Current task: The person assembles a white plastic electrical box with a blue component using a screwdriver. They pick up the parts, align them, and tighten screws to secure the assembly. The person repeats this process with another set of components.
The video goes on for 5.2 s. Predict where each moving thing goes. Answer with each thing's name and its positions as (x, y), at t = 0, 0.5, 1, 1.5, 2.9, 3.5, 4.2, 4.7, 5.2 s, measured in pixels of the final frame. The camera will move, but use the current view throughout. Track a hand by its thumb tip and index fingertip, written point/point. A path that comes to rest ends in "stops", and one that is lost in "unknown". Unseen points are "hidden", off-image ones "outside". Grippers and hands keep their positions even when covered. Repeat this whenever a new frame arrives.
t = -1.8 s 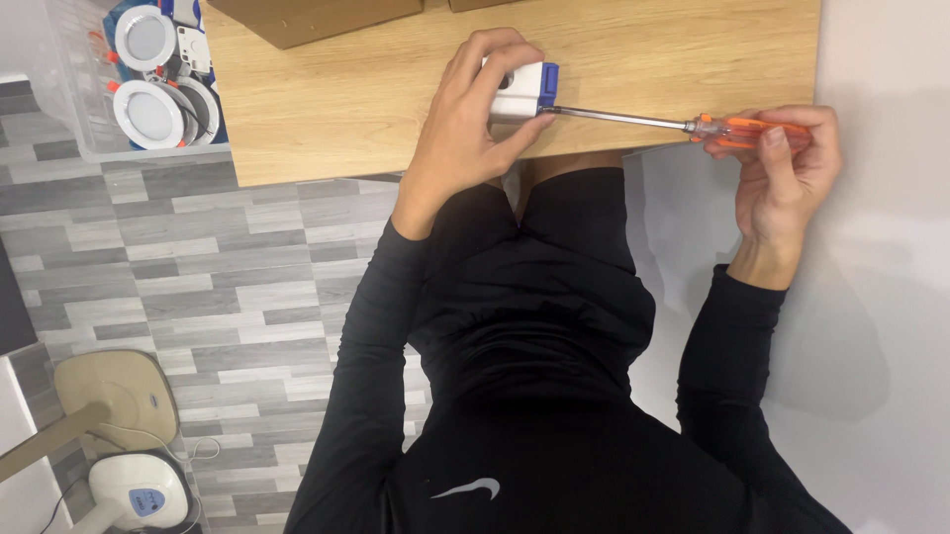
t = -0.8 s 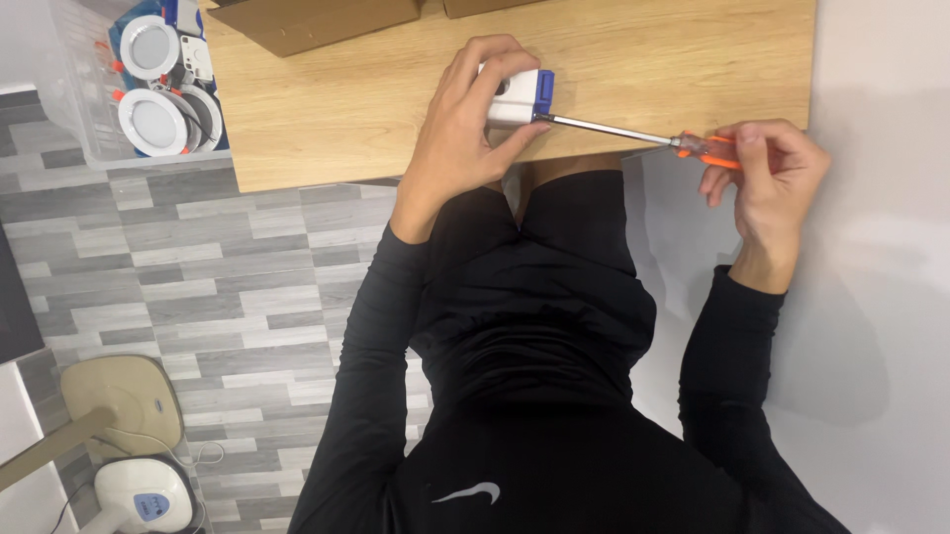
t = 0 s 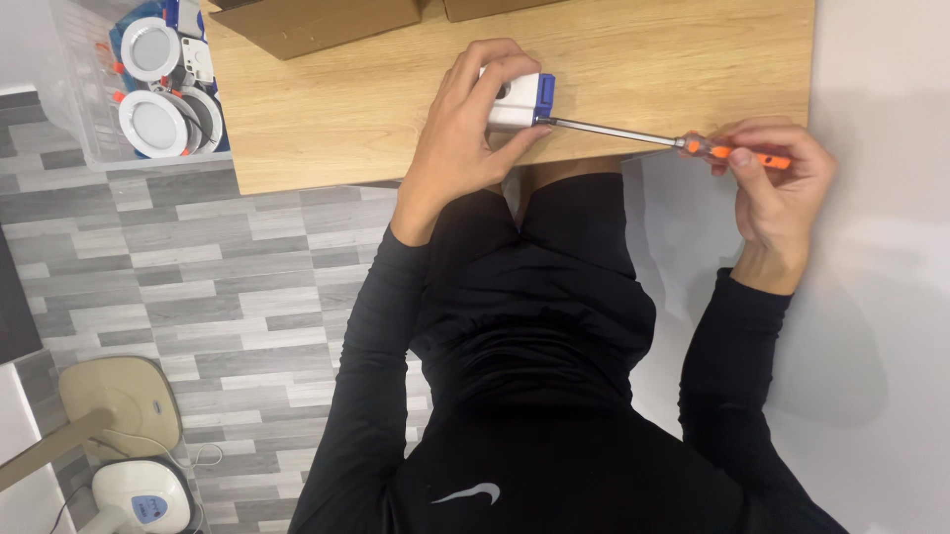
orange-handled screwdriver: (680, 142) (679, 146) (680, 143) (685, 140) (685, 145) (687, 143) (694, 146) (706, 137) (714, 136)
left hand: (550, 123)/(538, 70) (551, 125)/(538, 73) (551, 123)/(539, 70) (550, 122)/(537, 69) (550, 124)/(537, 69) (550, 123)/(538, 70) (552, 125)/(534, 68) (533, 96)/(533, 90) unknown
right hand: (733, 149)/(740, 145) (746, 134)/(731, 149) (752, 147)/(729, 130) (729, 160)/(754, 143) (731, 160)/(744, 131) (726, 164)/(754, 138) (740, 170)/(763, 176) (753, 166)/(781, 170) (773, 159)/(804, 161)

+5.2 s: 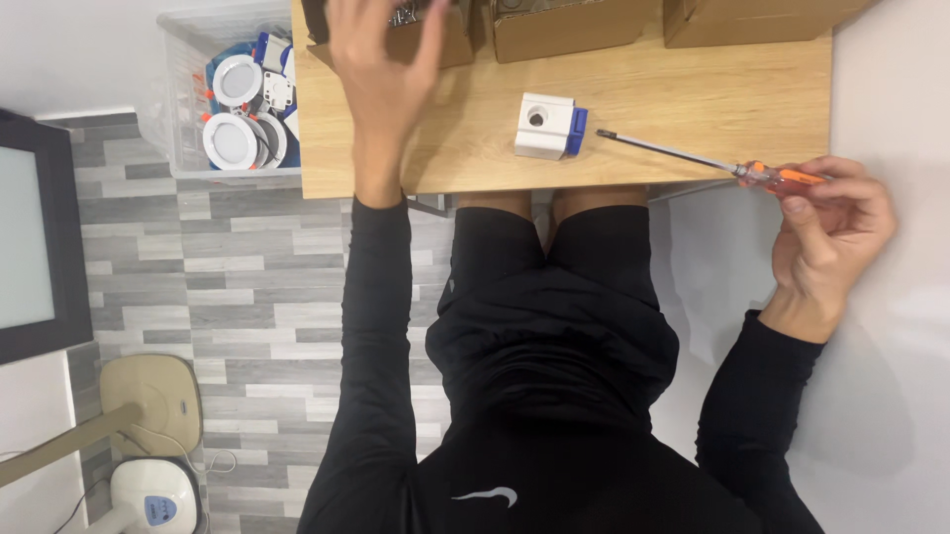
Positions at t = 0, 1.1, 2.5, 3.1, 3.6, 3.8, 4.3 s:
orange-handled screwdriver: (733, 169) (716, 157) (696, 177) stops
right hand: (789, 192)/(819, 195) (793, 159)/(805, 158) (770, 164)/(749, 170) (757, 176)/(752, 173) (737, 193)/(761, 176) (754, 182)/(739, 162) (738, 196)/(761, 170)

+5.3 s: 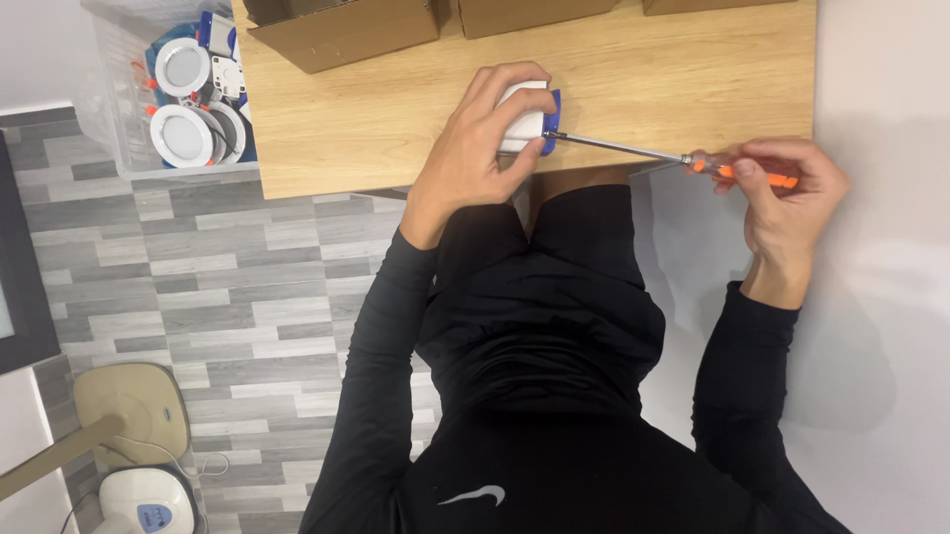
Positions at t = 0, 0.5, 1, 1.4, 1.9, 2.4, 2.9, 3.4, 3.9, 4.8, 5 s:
orange-handled screwdriver: (686, 160) (686, 162) (689, 155) (687, 160) (688, 160) (700, 152) (716, 153) (718, 131) (710, 142) (692, 148) (688, 152)
left hand: (543, 137)/(553, 114) (543, 135)/(552, 113) (544, 137)/(552, 112) (540, 140)/(547, 115) (543, 138)/(548, 115) (549, 120)/(545, 115) outside (562, 142)/(547, 78) (566, 138)/(553, 87) (559, 133)/(567, 101) (559, 133)/(570, 102)
right hand: (736, 156)/(747, 154) (759, 144)/(737, 158) (727, 180)/(754, 147) (734, 163)/(738, 159) (737, 161)/(735, 157) (753, 177)/(759, 157) (772, 179)/(779, 160) (792, 154)/(794, 143) (796, 153)/(794, 147) (779, 143)/(757, 150) (750, 151)/(742, 157)

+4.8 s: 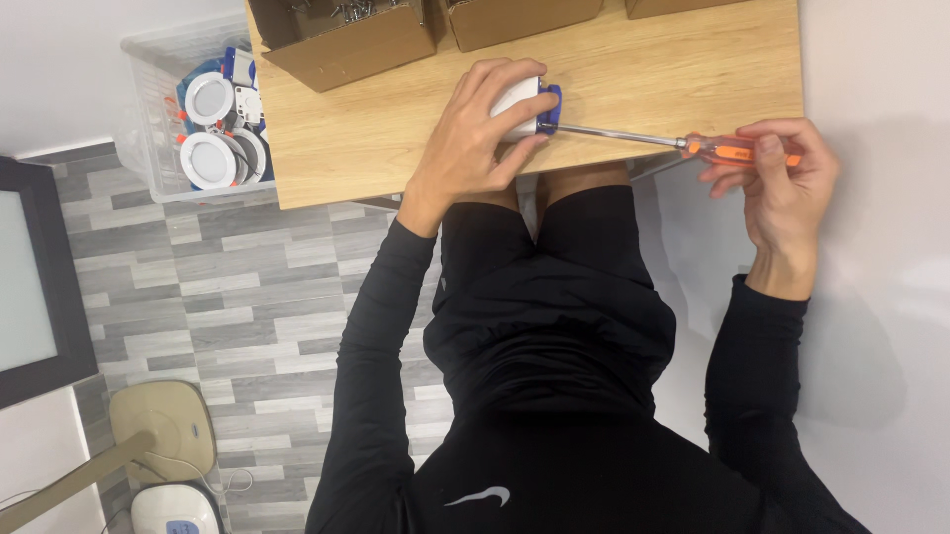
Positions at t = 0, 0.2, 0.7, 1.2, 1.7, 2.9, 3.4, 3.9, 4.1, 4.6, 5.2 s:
orange-handled screwdriver: (680, 142) (677, 147) (678, 144) (677, 144) (679, 142) (682, 146) (694, 165) (685, 171) (693, 154) (698, 137) (688, 138)
left hand: (547, 132)/(552, 102) (546, 133)/(555, 103) (544, 132)/(555, 104) (544, 132)/(557, 104) (546, 132)/(557, 106) (548, 128)/(555, 106) (544, 130)/(549, 96) (537, 127)/(551, 93) stops
right hand: (762, 131)/(744, 140) (737, 142)/(731, 148) (737, 160)/(741, 133) (721, 164)/(739, 151) (725, 154)/(740, 143) (724, 156)/(748, 137) (745, 161)/(761, 153) (752, 148)/(749, 157) (751, 151)/(772, 141) (751, 117)/(770, 109) (739, 135)/(758, 126)

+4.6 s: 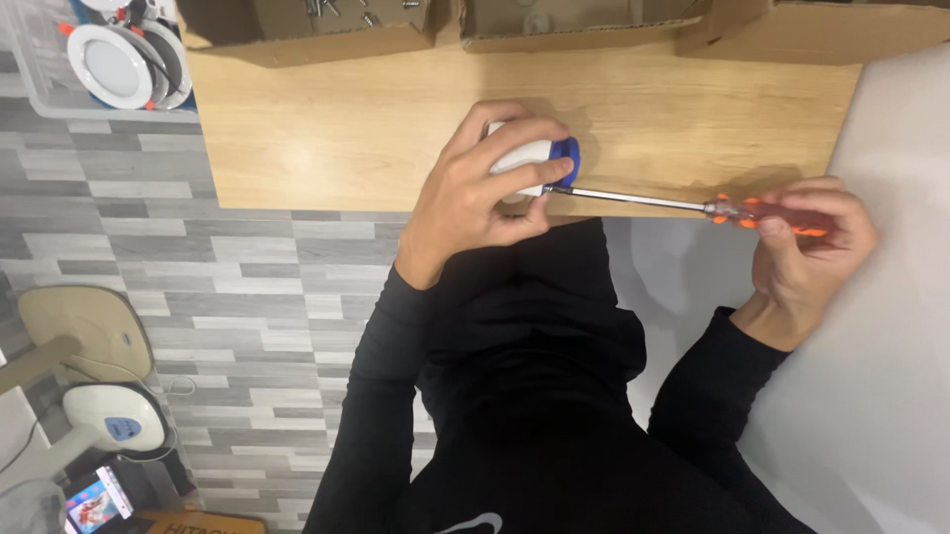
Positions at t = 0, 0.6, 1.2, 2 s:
orange-handled screwdriver: (707, 208) (697, 209) (707, 210) (739, 212)
small silver screw: (548, 188) (547, 169) (551, 161) (403, 66)
left hand: (543, 182)/(567, 164) (543, 189)/(566, 181) (557, 184)/(572, 177) (401, 68)/(391, 73)
right hand: (766, 211)/(787, 203) (748, 226)/(769, 219) (761, 232)/(771, 221) (782, 252)/(806, 236)

